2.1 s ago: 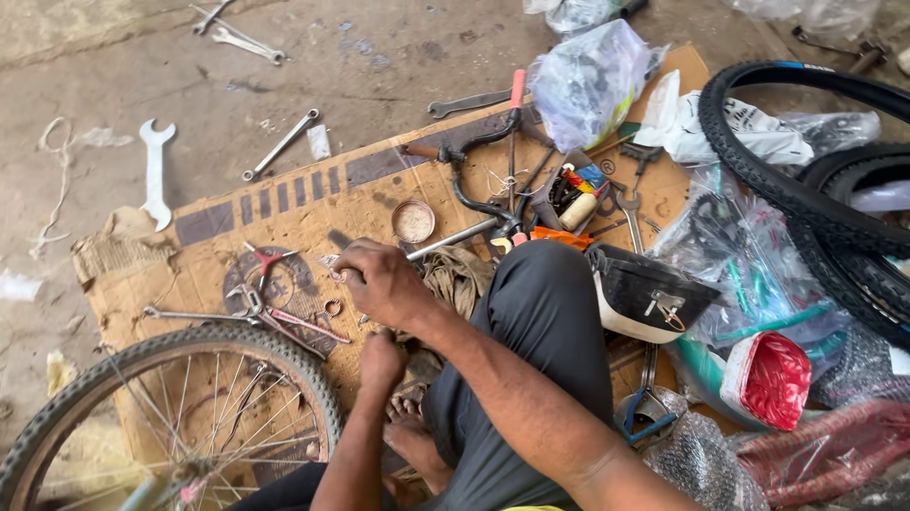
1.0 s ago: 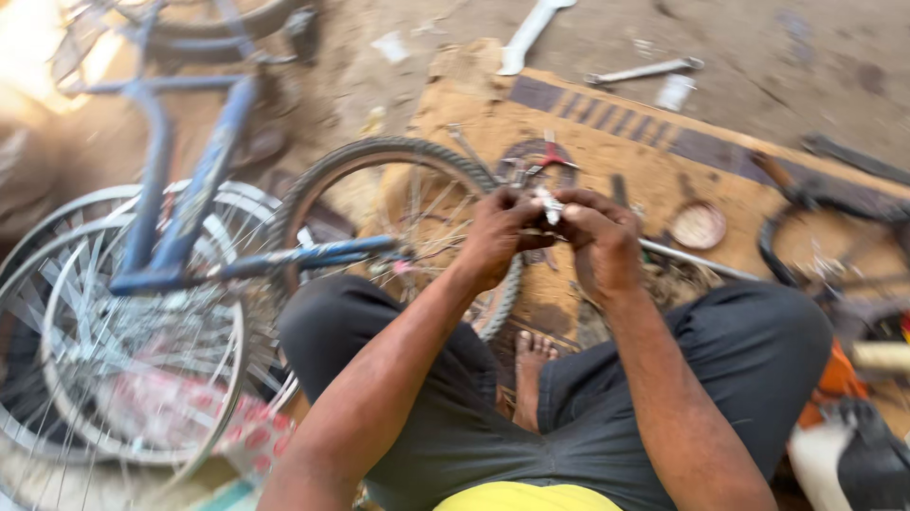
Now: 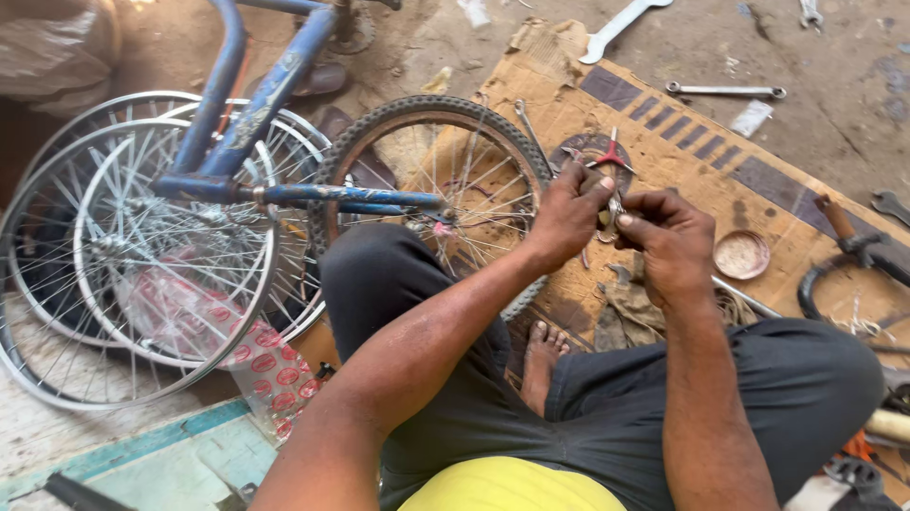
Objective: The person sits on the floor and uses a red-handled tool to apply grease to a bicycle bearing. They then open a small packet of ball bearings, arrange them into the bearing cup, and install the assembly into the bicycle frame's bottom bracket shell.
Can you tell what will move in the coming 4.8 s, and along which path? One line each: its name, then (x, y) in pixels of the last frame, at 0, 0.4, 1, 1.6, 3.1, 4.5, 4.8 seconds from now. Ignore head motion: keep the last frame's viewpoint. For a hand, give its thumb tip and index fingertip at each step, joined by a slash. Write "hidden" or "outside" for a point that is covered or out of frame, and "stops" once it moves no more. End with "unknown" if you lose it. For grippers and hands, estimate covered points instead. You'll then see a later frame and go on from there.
small green foil packet: (614, 207) (612, 214) (603, 211) (644, 204) (639, 207) (635, 206) (622, 205)
left hand: (607, 179)/(596, 191) (610, 184)/(601, 200) (597, 177)/(601, 190) (632, 207)/(635, 200) (627, 207)/(648, 207) (621, 211)/(641, 206) (615, 210)/(628, 209)
right hand: (623, 217)/(626, 204) (614, 210)/(620, 200) (594, 231)/(608, 212) (637, 215)/(649, 189) (663, 208)/(663, 198) (658, 208)/(659, 196) (638, 210)/(645, 197)

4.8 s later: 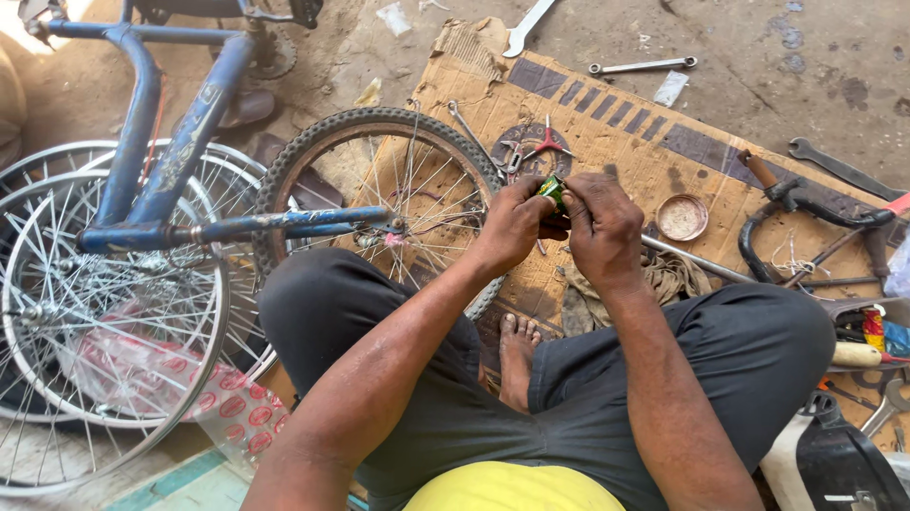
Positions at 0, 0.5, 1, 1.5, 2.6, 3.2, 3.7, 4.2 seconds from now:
small green foil packet: (553, 192) (543, 192) (542, 204) (739, 134) hidden hidden hidden hidden
knobby-tired wheel with blue fork: (387, 220) (387, 220) (387, 220) (387, 220) (387, 220) (387, 219) (395, 215) (408, 206)
left hand: (549, 197)/(562, 194) (545, 189)/(558, 194) (537, 175)/(557, 190) (558, 160)/(570, 179) outside (106, 219)/(125, 234) (134, 211)/(152, 230) (91, 227)/(125, 237)
right hand: (566, 194)/(570, 180) (558, 215)/(554, 191) (546, 227)/(557, 180) (708, 159)/(737, 135) (571, 140)/(574, 124) (322, 220)/(316, 183) (295, 229)/(312, 214) (301, 225)/(318, 210)

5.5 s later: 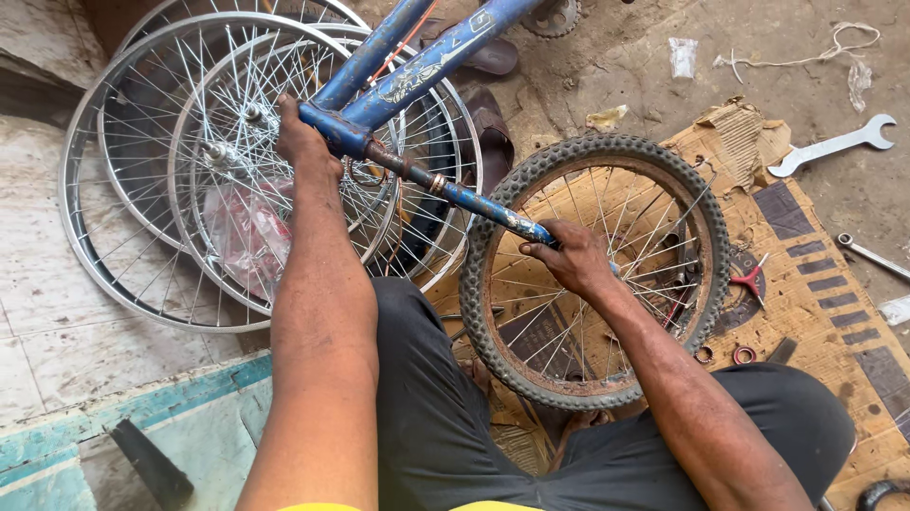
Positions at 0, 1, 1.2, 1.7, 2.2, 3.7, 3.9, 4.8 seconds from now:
blue bicycle frame: (427, 65) (414, 67) (422, 60) (417, 66) (392, 44) (385, 61) (385, 61) (389, 36)
knobby-tired wheel with blue fork: (591, 270) (667, 259) (668, 255) (651, 263) (656, 255) (661, 265) (664, 265) (647, 266)
left hand: (281, 97)/(304, 109) (279, 100)/(300, 111) (275, 103)/(298, 110) (279, 110)/(297, 117) (290, 107)/(297, 115) (263, 75)/(255, 65) (247, 110)/(248, 106) (268, 75)/(283, 84)
right hand: (521, 250)/(534, 234) (616, 241)/(623, 227) (660, 227)/(669, 213) (631, 252)/(643, 227) (627, 255)/(640, 228) (628, 262)/(636, 239) (625, 261)/(633, 236) (584, 253)/(592, 230)

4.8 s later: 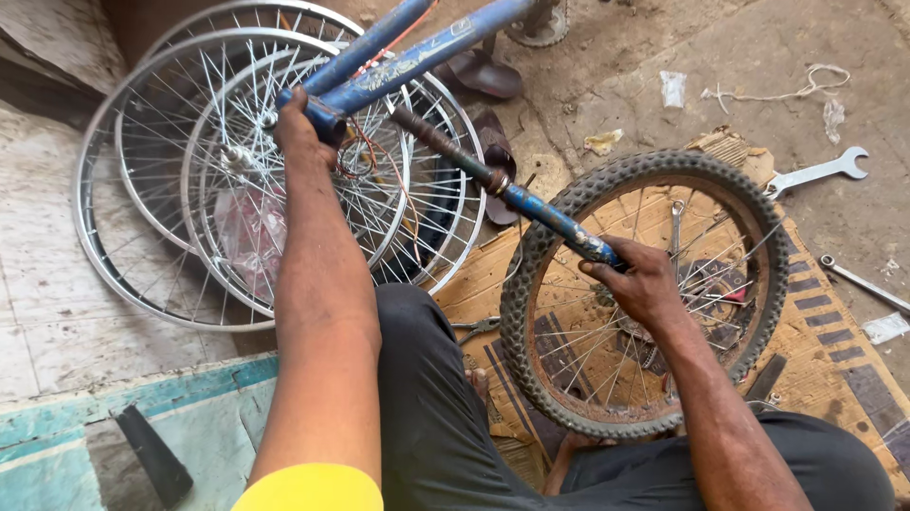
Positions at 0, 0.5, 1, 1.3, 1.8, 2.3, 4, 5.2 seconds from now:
blue bicycle frame: (412, 62) (421, 50) (456, 34) (471, 26) (580, 4) outside (800, 86) (880, 89)
knobby-tired wheel with blue fork: (643, 291) (642, 290) (660, 302) (664, 299) (640, 334) (651, 367) (641, 346) (629, 413)
left hand: (296, 87)/(307, 98) (334, 73)/(328, 82) (387, 56)/(364, 88) (393, 39)/(376, 66) outside outside outside outside
right hand: (588, 268)/(595, 248) (597, 268)/(606, 243) (591, 268)/(606, 243) (599, 265)/(611, 240) (607, 311)/(621, 294) (696, 347)/(677, 326) (660, 309)/(666, 303) (668, 309)/(662, 302)

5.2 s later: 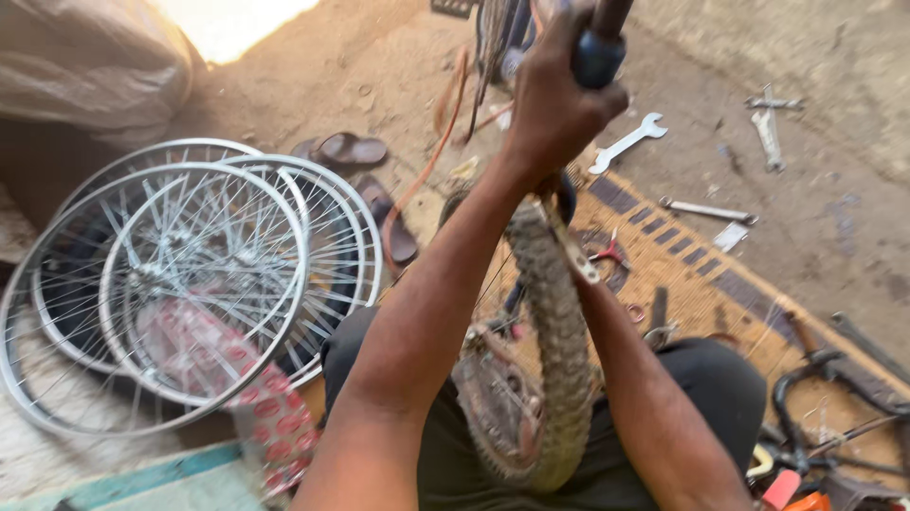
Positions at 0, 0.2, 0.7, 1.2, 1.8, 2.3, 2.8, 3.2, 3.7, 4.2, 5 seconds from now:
blue bicycle frame: (547, 35) (556, 6) (513, 17) (489, 42) (458, 23) (478, 8) outside outside outside outside (493, 9)
knobby-tired wheel with blue fork: (533, 334) (544, 318) (525, 285) (477, 236) (432, 182) (446, 146) (455, 120) (437, 127) (457, 159) (505, 203) (502, 347)
left hand: (617, 84)/(603, 7) (613, 83)/(599, 9) (594, 75)/outside (235, 212)/(229, 209) (264, 226)/(231, 237) (270, 232)/(243, 257) (236, 244)/(232, 250) (222, 234)/(224, 236) outside outside outside
right hand: (528, 240)/(524, 237) (572, 240)/(569, 234) outside (495, 20)/(502, 21) (490, 27)/(501, 20) outside outside outside (448, 6)/outside (464, 21)/outside (496, 255)/(529, 184)

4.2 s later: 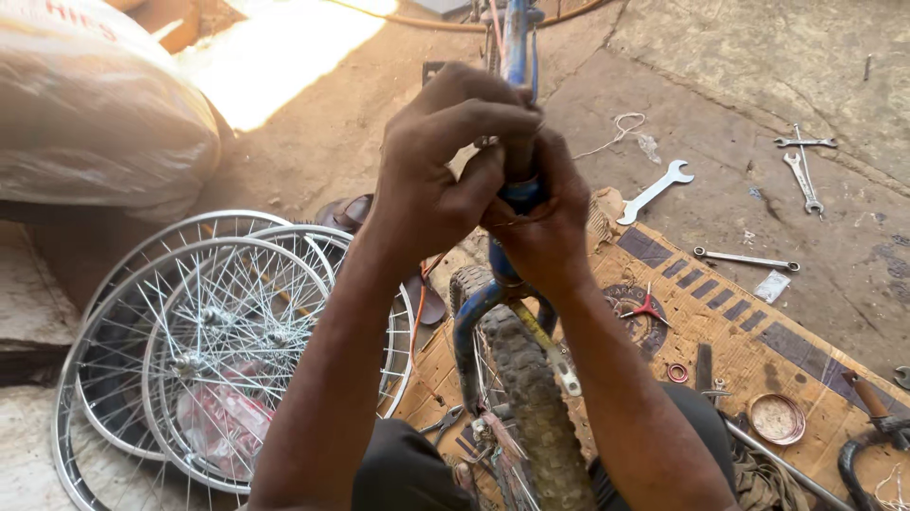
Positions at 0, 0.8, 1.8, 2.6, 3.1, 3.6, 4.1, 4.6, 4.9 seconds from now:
blue bicycle frame: (518, 64) (494, 194) (557, 236) (598, 247) (570, 143) (568, 185) (557, 178) (553, 172) (552, 166)
knobby-tired wheel with blue fork: (519, 376) outside (559, 456) (617, 411) (571, 467) outside outside outside outside
ball bearing ring: (652, 382) (652, 382) (652, 382) (652, 382) (650, 341) (640, 194) (598, 230) (579, 265) (574, 255)
metal bearing cup: (491, 142) hidden hidden hidden (559, 227) (597, 271) (591, 266) (573, 261) (570, 255)
left hand: (498, 138)/(525, 119) (455, 183)/(481, 153) (539, 189)/(530, 178) (600, 214)/(569, 174) (593, 243)/(567, 193) (622, 287)/(602, 248) (615, 283)/(573, 212) (609, 277)/(537, 197) (608, 278)/(544, 199)
right hand: (465, 192)/(503, 142) (513, 417)/(542, 352) (697, 373)/(707, 359) (640, 377)/(657, 357) (664, 345)/(684, 318) (667, 214)/(634, 74) (614, 240)/(541, 110) (611, 265)/(557, 133) (620, 233)/(584, 151)

